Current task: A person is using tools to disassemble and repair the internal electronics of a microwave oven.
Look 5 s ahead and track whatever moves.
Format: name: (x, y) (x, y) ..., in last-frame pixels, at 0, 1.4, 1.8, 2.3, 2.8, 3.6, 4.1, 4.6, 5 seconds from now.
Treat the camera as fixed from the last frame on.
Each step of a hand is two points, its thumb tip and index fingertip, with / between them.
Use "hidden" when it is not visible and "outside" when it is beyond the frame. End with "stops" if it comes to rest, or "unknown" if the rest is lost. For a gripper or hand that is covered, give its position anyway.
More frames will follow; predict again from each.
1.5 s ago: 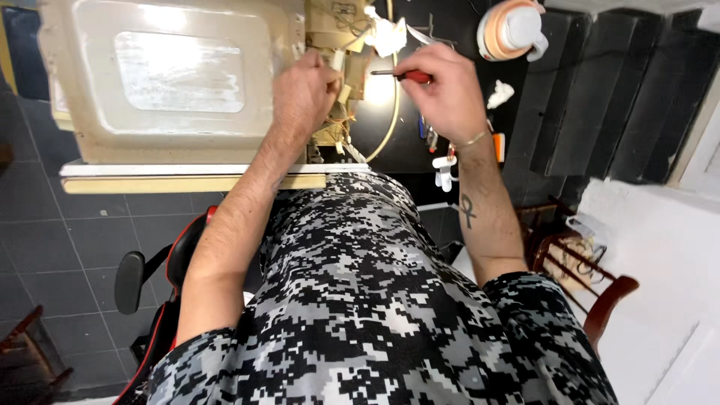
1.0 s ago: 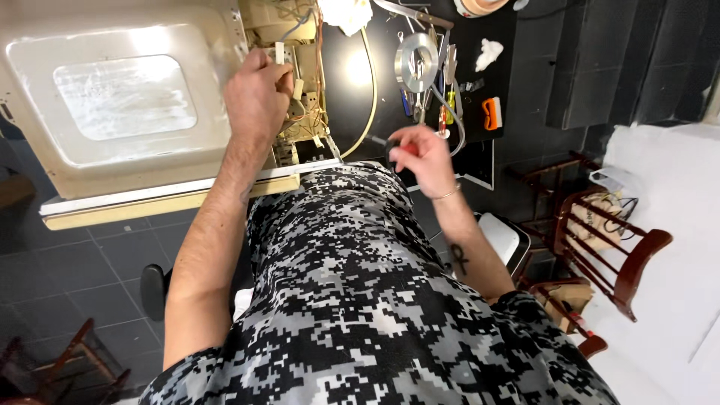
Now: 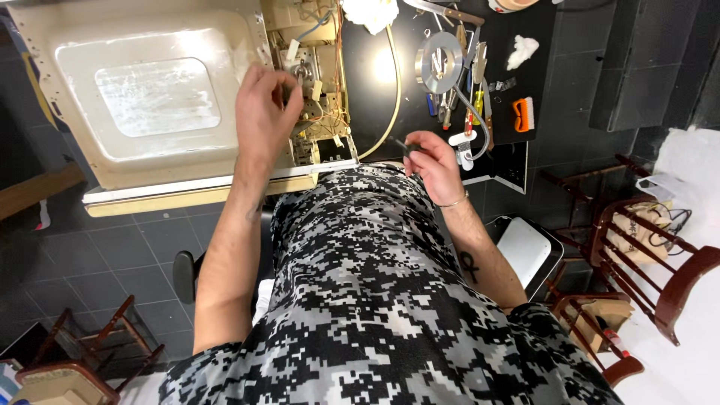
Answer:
red and black screwdriver: (411, 147) (366, 124) (361, 134) (373, 117) (356, 121) (357, 130) (358, 126) (356, 123) (352, 119)
small metal component: hidden hidden hidden hidden (306, 118) (320, 130) (322, 133) (319, 131) (316, 129)
left hand: (297, 88)/(295, 84) (324, 128)/(324, 112) (318, 109)/(308, 85) (306, 86)/(304, 69) (312, 124)/(300, 108) (316, 132)/(317, 119) (319, 138)/(321, 129) (318, 137)/(318, 130) (311, 133)/(310, 123)
right hand: (411, 155)/(409, 142) (337, 128)/(337, 123) (341, 116)/(338, 117) (349, 125)/(351, 116) (325, 123)/(326, 117) (322, 134)/(324, 126) stops

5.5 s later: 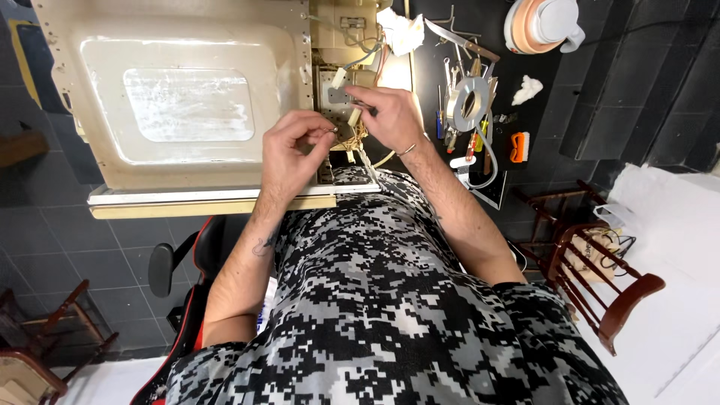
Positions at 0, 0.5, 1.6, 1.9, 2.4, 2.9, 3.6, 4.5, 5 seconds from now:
red and black screwdriver: (369, 109) (372, 103) (374, 132) (376, 134) (379, 131) (379, 132) (377, 104) (362, 72) (361, 72)
small metal component: (334, 130) (330, 127) (340, 129) (343, 130) (347, 128) (347, 126) (343, 99) (335, 83) (334, 83)
left hand: (329, 134)/(331, 124) (325, 130)/(326, 123) (336, 133)/(336, 120) (337, 133)/(337, 120) (339, 134)/(340, 120) (341, 135)/(347, 112) (337, 106)/(340, 90) (325, 80)/(329, 86) (318, 78)/(316, 77)
right hand: (356, 106)/(341, 91) (347, 102)/(343, 88) (343, 135)/(345, 124) (345, 138)/(346, 124) (350, 138)/(354, 122) (350, 139)/(356, 119) (349, 107)/(351, 92) (342, 85)/(341, 76) (343, 86)/(341, 78)

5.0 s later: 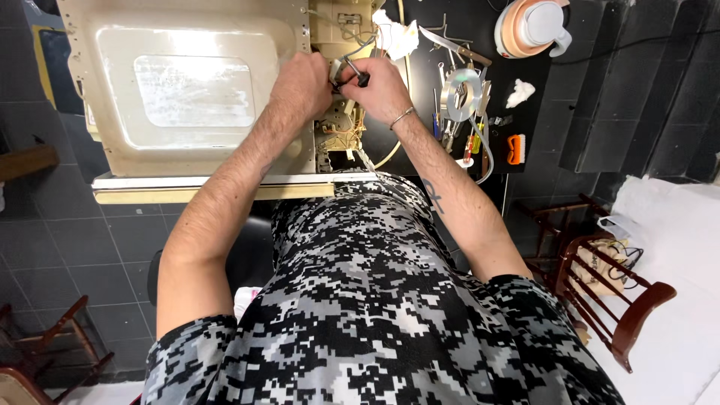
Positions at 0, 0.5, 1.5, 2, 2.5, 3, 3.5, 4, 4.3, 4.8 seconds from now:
red and black screwdriver: (361, 77) (360, 76) (361, 77) (384, 85) (360, 95) (335, 92) hidden hidden hidden hidden
left hand: (321, 84)/(319, 83) (321, 81)/(320, 80) (329, 88)/(325, 85) (332, 95)/(324, 86) (328, 96)/(326, 82) (315, 103)/(322, 63) (309, 104)/(320, 63) (315, 84)/(316, 57) (303, 80)/(307, 55) (307, 81)/(313, 62)
right hand: (344, 90)/(342, 82) (342, 89)/(340, 83) (344, 86)/(342, 84) (374, 91)/(374, 71) (355, 103)/(350, 82) (347, 91)/(325, 84) (352, 95)/(327, 85) (311, 80)/(324, 59) (317, 91)/(335, 71) (329, 84)/(335, 71)

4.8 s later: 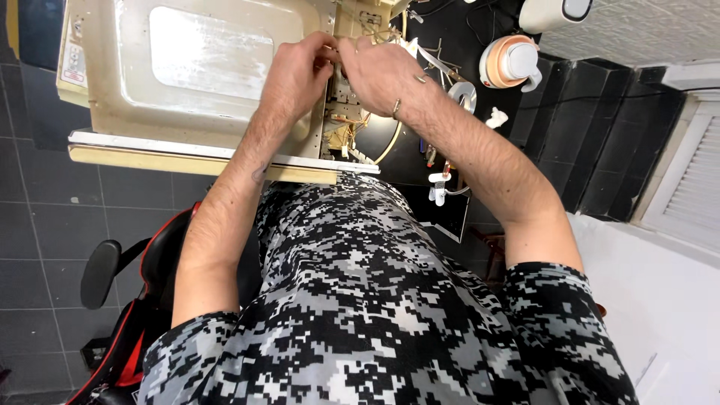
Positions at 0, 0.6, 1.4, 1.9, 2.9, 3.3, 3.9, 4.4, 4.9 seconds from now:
left hand: (327, 65)/(336, 46) (344, 125)/(351, 115) (345, 148)/(347, 147) (345, 147)/(348, 145) stops
right hand: (348, 71)/(355, 60) (350, 82)/(361, 61) (349, 81)/(380, 78) (348, 84)/(375, 82) (349, 90)/(365, 75) (347, 76)/(362, 64) (353, 82)/(361, 59) (346, 80)/(362, 62) (346, 71)/(370, 62)

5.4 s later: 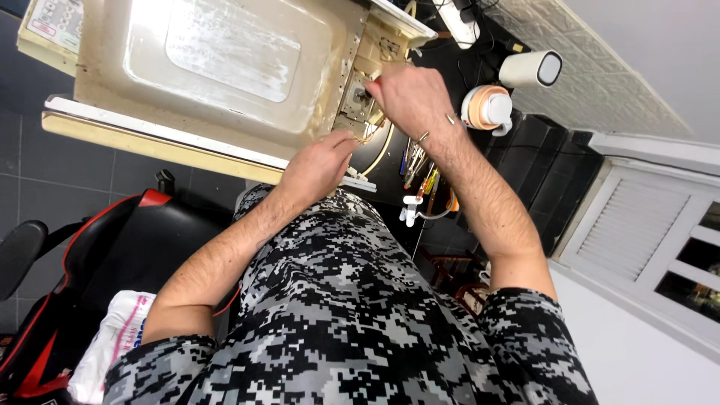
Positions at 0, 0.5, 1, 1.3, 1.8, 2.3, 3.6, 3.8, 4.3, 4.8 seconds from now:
red and black screwdriver: (370, 91) (372, 92) (366, 94) (366, 96) (372, 87) (368, 92) (372, 93) (386, 104) (422, 131) (456, 157)
left hand: (348, 156)/(357, 145) (333, 151)/(363, 117) (350, 142)/(365, 118) (348, 139)/(362, 113) (343, 143)/(364, 113) (345, 144)/(364, 115) (340, 151)/(363, 127) (341, 151)/(364, 124) (340, 153)/(365, 120) (345, 153)/(368, 132)
right hand: (363, 86)/(393, 88) (366, 84)/(404, 100) (362, 101)/(381, 98) (362, 90)/(377, 79) (357, 95)/(392, 91) (355, 96)/(385, 94) (364, 93)/(381, 82) (363, 105)/(374, 99) (356, 95)/(367, 78) (442, 155)/(450, 145)

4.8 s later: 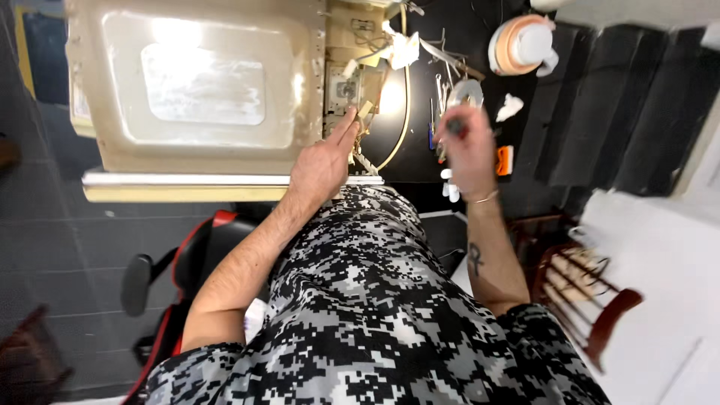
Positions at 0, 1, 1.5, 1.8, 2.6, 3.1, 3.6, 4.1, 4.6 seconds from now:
red and black screwdriver: (454, 126) (421, 148) (417, 143) (420, 145) (384, 156) (352, 110) hidden hidden hidden
left hand: (336, 151)/(356, 122) (338, 123)/(342, 109) (335, 163)/(340, 154) (337, 158)/(343, 151) (350, 136)/(353, 122) (342, 142)/(342, 95) (340, 148)/(338, 102) (346, 149)/(343, 106) (348, 151)/(353, 119)
right hand: (438, 128)/(444, 115) (416, 145)/(424, 132) (410, 142)/(414, 136) (412, 142)/(414, 138) (375, 157)/(382, 140) (347, 114)/(353, 103) (341, 110)/(349, 106) (324, 92)/(338, 92) (337, 98)/(340, 96)

